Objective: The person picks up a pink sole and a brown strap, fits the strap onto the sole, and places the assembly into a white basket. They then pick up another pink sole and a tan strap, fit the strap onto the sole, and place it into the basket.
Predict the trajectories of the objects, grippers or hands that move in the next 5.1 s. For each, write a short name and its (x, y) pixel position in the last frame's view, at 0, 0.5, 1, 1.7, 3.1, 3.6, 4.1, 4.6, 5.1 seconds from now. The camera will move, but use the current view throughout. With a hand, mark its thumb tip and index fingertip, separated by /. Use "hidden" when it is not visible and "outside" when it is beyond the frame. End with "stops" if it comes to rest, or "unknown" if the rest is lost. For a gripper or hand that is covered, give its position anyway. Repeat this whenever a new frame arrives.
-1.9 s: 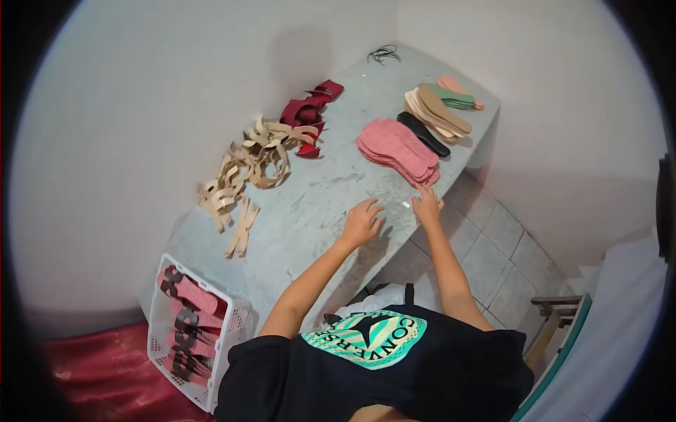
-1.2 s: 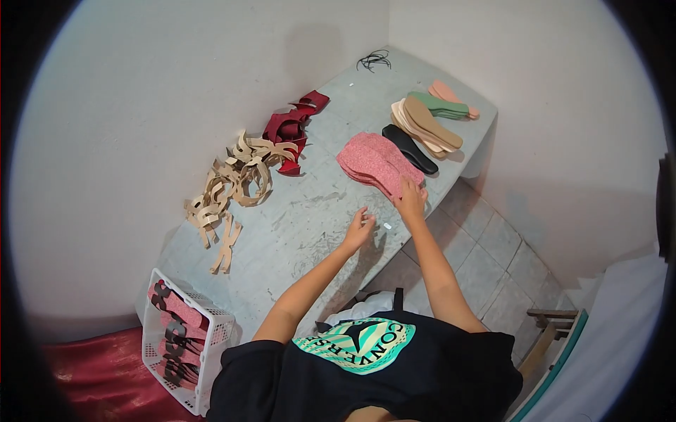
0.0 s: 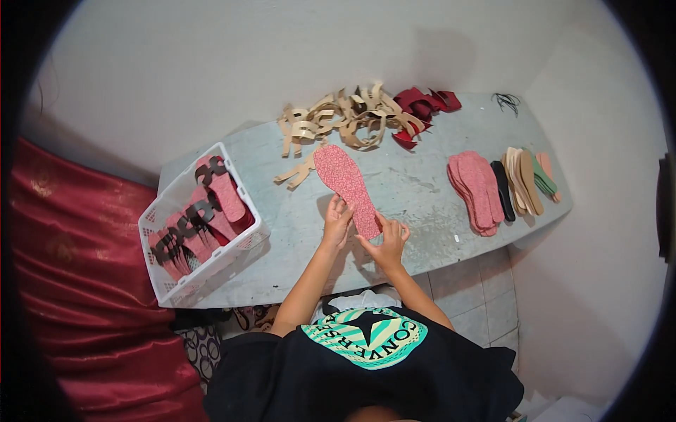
pink patterned sole: (350, 189) (297, 196) (290, 196) (315, 161) (328, 156) (330, 154) (315, 167) (320, 193) (301, 215)
dark brown H-shaped strap: hidden hidden hidden (358, 102) (370, 102) (377, 76) (353, 95) (315, 155) (296, 190)
left hand: (353, 206)/(341, 191) (302, 212)/(300, 206) (295, 212)/(293, 204) (318, 177)/(318, 171) (329, 172)/(330, 166) (330, 169)/(331, 163) (313, 182)/(316, 174) (318, 208)/(321, 196) (305, 231)/(295, 206)
right hand: (358, 238)/(378, 213) (324, 235)/(329, 217) (332, 199)/(332, 189) (359, 119)/(361, 109) (366, 109)/(365, 107) (386, 77)/(381, 76) (379, 95)/(366, 90) (337, 172)/(329, 160) (317, 225)/(312, 202)

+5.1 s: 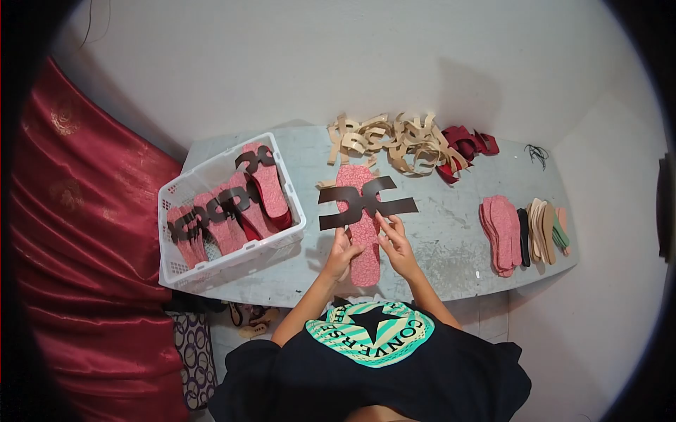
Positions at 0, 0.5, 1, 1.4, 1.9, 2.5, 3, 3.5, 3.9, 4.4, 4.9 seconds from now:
pink patterned sole: (362, 227) (353, 245) (353, 248) (351, 249) (351, 249) (350, 249) (348, 248) (347, 248) (350, 247) (340, 211) (350, 257)
dark brown H-shaped strap: (364, 202) (355, 222) (353, 229) (349, 229) (347, 227) (346, 227) (346, 224) (346, 226) (348, 225) (328, 216) (357, 250)
left hand: (362, 242)/(355, 217) (351, 251)/(349, 227) (348, 252)/(351, 234) (344, 249)/(349, 233) (342, 249)/(348, 232) (339, 247)/(344, 232) (339, 246)/(345, 233) (341, 245)/(343, 231) (346, 237)/(341, 222) (342, 223)/(338, 218) (357, 257)/(357, 247)
right hand: (377, 239)/(376, 216) (403, 235)/(402, 226) (392, 241)/(391, 228) unknown

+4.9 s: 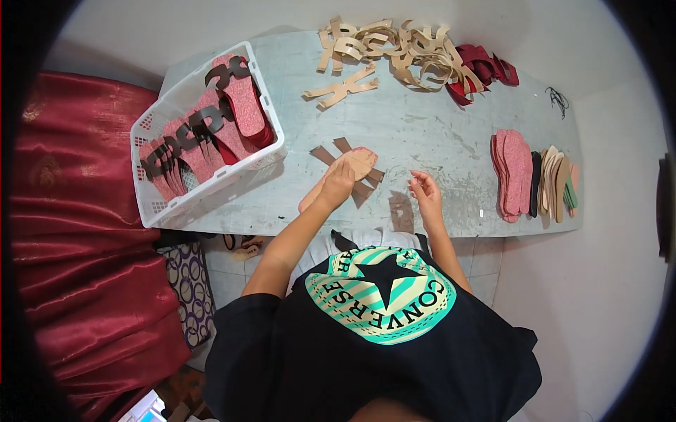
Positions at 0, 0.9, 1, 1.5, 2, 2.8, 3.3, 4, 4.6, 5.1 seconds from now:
left hand: (347, 179)/(348, 167) (359, 196)/(351, 171) (357, 191)/(351, 171) (356, 188)/(351, 167) stops
right hand: (412, 180)/(410, 173) (383, 187)/(391, 174) (375, 191)/(387, 170) (366, 200)/(377, 173) (366, 201)/(377, 173) (375, 197)/(382, 175) (389, 189)/(382, 178) (385, 183)/(374, 178) (371, 173)/(368, 169) (366, 168)/(363, 165)

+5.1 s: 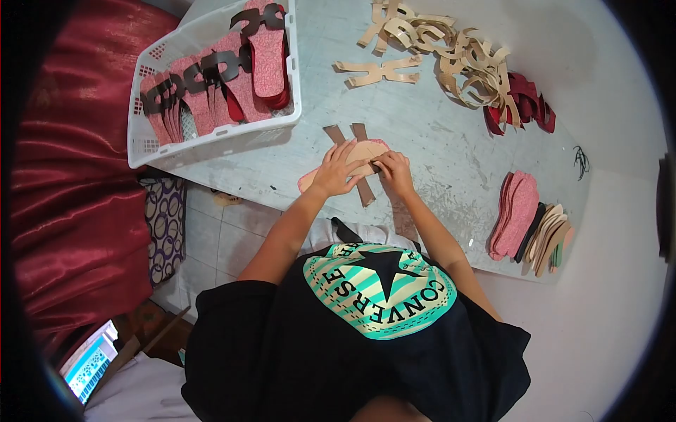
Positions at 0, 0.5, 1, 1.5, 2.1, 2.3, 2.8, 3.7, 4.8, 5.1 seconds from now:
pink patterned sole: (344, 165) (344, 165) (344, 165) (343, 165) (345, 164) (345, 165) (348, 166) (353, 162) (357, 165) (359, 163)
right hand: (377, 164)/(375, 161) (376, 163)/(374, 157) (374, 159)/(377, 150) (374, 157)/(378, 152) (375, 157)/(391, 144) (375, 157)/(397, 141) (376, 164)/(411, 145) unknown

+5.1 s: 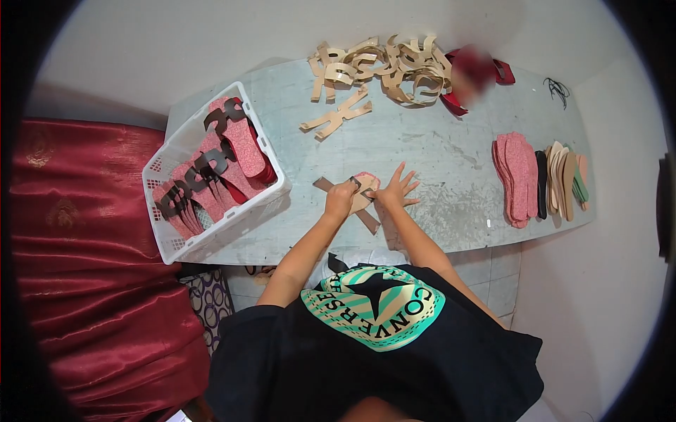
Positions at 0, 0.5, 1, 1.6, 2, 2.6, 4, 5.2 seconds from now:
left hand: (356, 189)/(355, 187) (354, 196)/(355, 192) (362, 209)/(357, 190) (358, 210)/(355, 188) (354, 213)/(362, 191) unknown

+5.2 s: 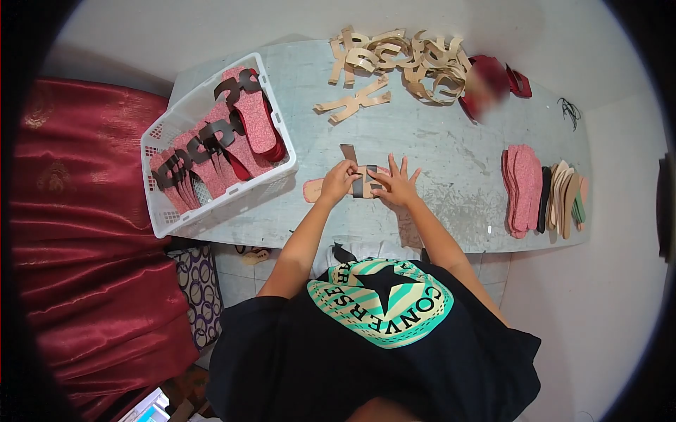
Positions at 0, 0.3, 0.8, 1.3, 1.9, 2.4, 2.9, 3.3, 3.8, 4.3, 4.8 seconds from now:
left hand: (359, 177)/(354, 169) (358, 177)/(347, 149) (356, 179)/(350, 141) (358, 176)/(355, 164) (353, 181)/(361, 172) (355, 187)/(360, 175) (354, 192)/(359, 176) (359, 195)/(359, 176) (361, 197)/(360, 178) (359, 193)/(360, 178) (364, 196)/(360, 179)

